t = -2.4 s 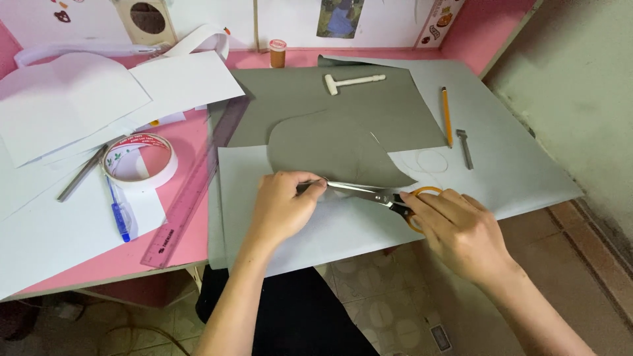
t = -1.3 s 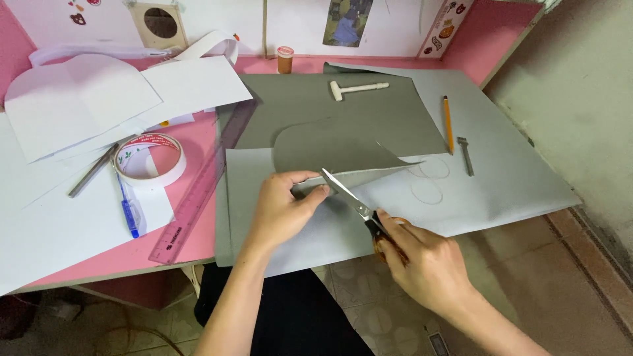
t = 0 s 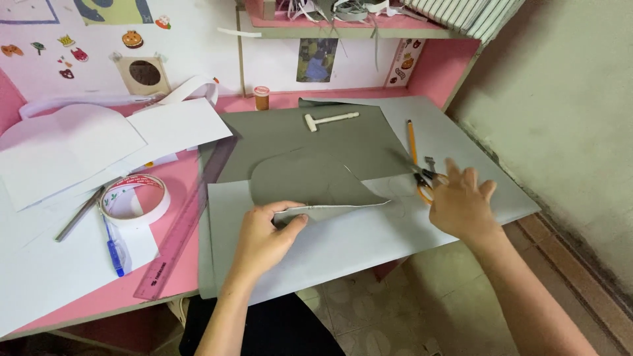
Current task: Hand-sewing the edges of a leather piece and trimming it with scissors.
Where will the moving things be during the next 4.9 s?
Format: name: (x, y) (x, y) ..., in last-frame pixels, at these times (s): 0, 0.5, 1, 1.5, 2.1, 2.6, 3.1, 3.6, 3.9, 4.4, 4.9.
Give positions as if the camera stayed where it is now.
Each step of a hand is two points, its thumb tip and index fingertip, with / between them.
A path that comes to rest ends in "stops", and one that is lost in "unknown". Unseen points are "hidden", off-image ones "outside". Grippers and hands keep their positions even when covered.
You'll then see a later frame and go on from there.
rounded grey leather piece: (309, 183) (308, 183) (306, 180) (304, 183) (309, 184) (303, 180) (316, 186) (313, 205) (312, 197) (307, 183) (305, 193)
sewing needle with thread: hidden hidden (323, 191) (330, 196) (339, 203) (348, 149) (337, 161) (328, 170) (334, 177) (349, 192) (330, 196)
left hand: (304, 226)/(307, 217) (303, 227)/(307, 217) (309, 227)/(313, 219) (320, 226)/(321, 216) (309, 220)/(304, 203) (333, 243)/(338, 214) (332, 231)/(332, 238) (295, 183)/(305, 191) (302, 186)/(301, 137) (310, 217)/(289, 153) (312, 238)/(326, 237)
right hand: (438, 202)/(440, 186) (311, 212)/(313, 211) (319, 203)/(318, 210) (323, 214)/(319, 220) (328, 215)/(329, 226) (355, 160)/(351, 163) (375, 147)/(374, 151) (334, 179)/(330, 183) (306, 218)/(315, 206) (331, 159)/(336, 166) (414, 78)/(407, 80)

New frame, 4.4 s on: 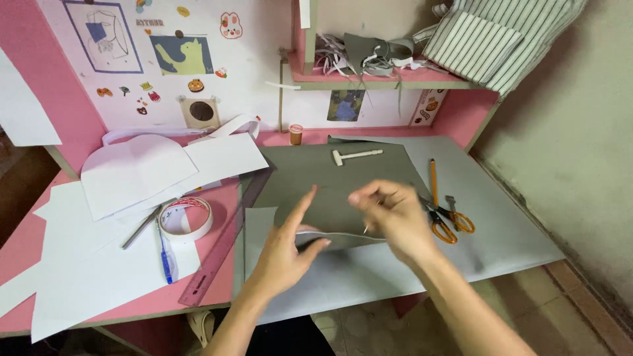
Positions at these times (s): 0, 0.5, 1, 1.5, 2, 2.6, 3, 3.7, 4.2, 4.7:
rounded grey leather piece: (331, 216) (328, 223) (344, 225) (323, 220) (340, 217) (344, 224) stops
sewing needle with thread: (367, 226) (350, 229) (333, 231) (264, 183) (189, 130) hidden hidden (335, 231) (336, 234) (342, 218)
left hand: (332, 246)/(317, 189) (333, 265)/(345, 265) (329, 206)/(341, 211) (232, 147)/(239, 150) (164, 124)/(183, 122) (296, 183)/(299, 167) (314, 276)/(292, 261) (304, 263)/(278, 282) (296, 273)/(285, 289) (269, 229)/(259, 234)
right hand: (353, 196)/(357, 203) (428, 133)/(421, 135) (371, 234)/(365, 211) (338, 261)/(345, 236) (346, 268)/(353, 248) (418, 198)/(424, 191) (385, 211)/(384, 208) (340, 233)/(333, 232) (343, 236)/(334, 234) (348, 223)/(341, 217)

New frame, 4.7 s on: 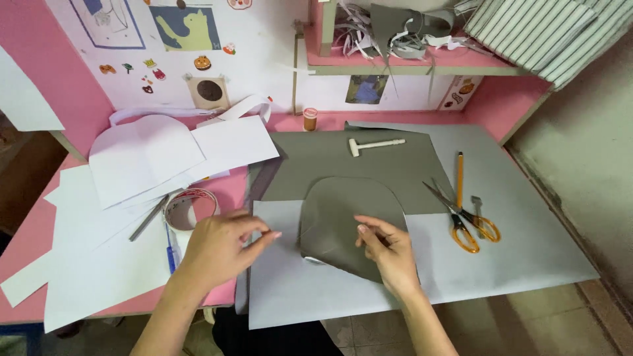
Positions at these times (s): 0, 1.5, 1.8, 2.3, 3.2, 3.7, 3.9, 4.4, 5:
sewing needle with thread: (356, 222) hidden (333, 267) (325, 266) (322, 267) (322, 267) (323, 268) stops
left hand: (276, 236)/(266, 240) (309, 273)/(320, 275) (307, 274)/(320, 274) (307, 271)/(320, 274) (306, 268)/(317, 269) (306, 268)/(316, 270) (306, 269)/(316, 270) (305, 268)/(315, 269) (310, 258)/(312, 262)
right hand: (362, 228)/(354, 220) (348, 257)/(342, 251) (342, 260)/(336, 261) (333, 260)/(327, 259) (328, 262)/(325, 264) (330, 261)/(325, 263) (328, 261)/(325, 263) (333, 262)/(333, 258) (335, 261)/(332, 260)

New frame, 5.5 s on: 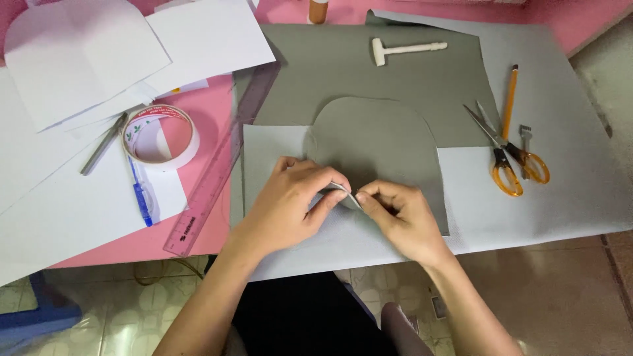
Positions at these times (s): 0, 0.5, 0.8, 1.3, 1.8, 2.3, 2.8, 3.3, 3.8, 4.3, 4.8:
sewing needle with thread: (353, 201) (352, 208) (351, 212) (349, 219) (350, 221) (346, 216) (342, 214) (345, 213) (349, 212) (353, 205) hidden
left hand: (344, 192)/(346, 191) (343, 204)/(341, 202) (339, 200)/(340, 198) (341, 204)/(342, 204) (340, 204)/(342, 205) (337, 203)/(342, 203) (334, 204)/(340, 202) (334, 207)/(344, 208) (335, 204)/(348, 206) (341, 222)/(345, 221) (359, 212)/(366, 215)
right hand: (361, 196)/(353, 205) (405, 160)/(401, 166) (380, 214)/(388, 214) (361, 232)/(358, 231) (354, 243)/(345, 237) (350, 235)/(336, 222) (350, 239)/(337, 222) (353, 234)/(338, 223) (357, 225)/(347, 223) (386, 214)/(381, 218) (368, 214)/(367, 221)

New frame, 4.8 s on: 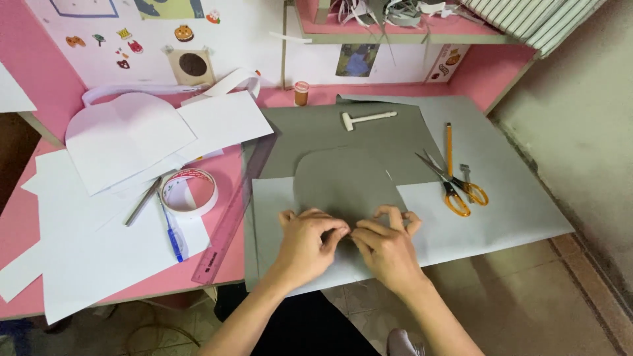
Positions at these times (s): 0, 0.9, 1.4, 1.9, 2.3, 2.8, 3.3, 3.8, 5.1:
orange-handled scissors: (448, 180) (448, 180) (448, 180) (448, 180) (448, 180) (448, 180) (448, 180) (449, 183) (397, 274)
rounded grey leather piece: (346, 190) (348, 195) (346, 194) (341, 193) (344, 194) (345, 198) stops
left hand: (346, 229)/(351, 231) (341, 234)/(345, 236) (339, 224)/(344, 227) (338, 238)/(344, 236) (330, 227)/(330, 217) (340, 222)/(340, 209) (264, 292)/(272, 279) (343, 250)/(346, 247) (330, 258)/(344, 233)
right hand: (354, 234)/(353, 239) (344, 242)/(344, 238) (356, 235)/(352, 227) (382, 211)/(378, 218) (375, 224)/(375, 215) (365, 199)/(359, 204) (417, 210)/(411, 208) (453, 199)/(462, 189) (421, 287)/(400, 265)

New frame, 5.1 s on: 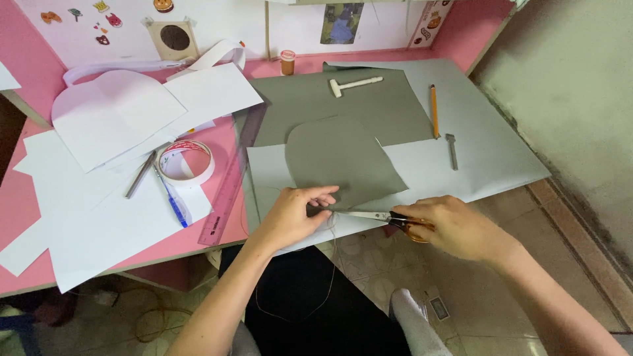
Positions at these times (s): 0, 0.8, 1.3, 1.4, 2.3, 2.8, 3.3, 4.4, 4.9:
orange-handled scissors: (390, 218) (383, 243) (419, 171) (414, 168) stops
rounded grey leather piece: (338, 163) (340, 162) (338, 160) (338, 161) (327, 158) (324, 157) (333, 159) stops
sewing needle with thread: hidden hidden hidden hidden hidden hidden (323, 167) hidden (223, 50)
left hand: (326, 215)/(337, 191) (328, 214)/(335, 189) (332, 204)/(334, 203) (330, 194)/(330, 194) (339, 187)/(335, 188) (301, 133)/(302, 132) (325, 185)/(318, 184) (336, 197)/(329, 196) (220, 59)/(236, 68)
right hand: (412, 232)/(392, 214) (392, 254)/(389, 246) (432, 183)/(421, 161) (402, 179)/(389, 160) (347, 152)/(335, 149) (336, 164)/(331, 163) (325, 195)/(323, 171) (331, 173)/(327, 171) (318, 198)/(321, 198)

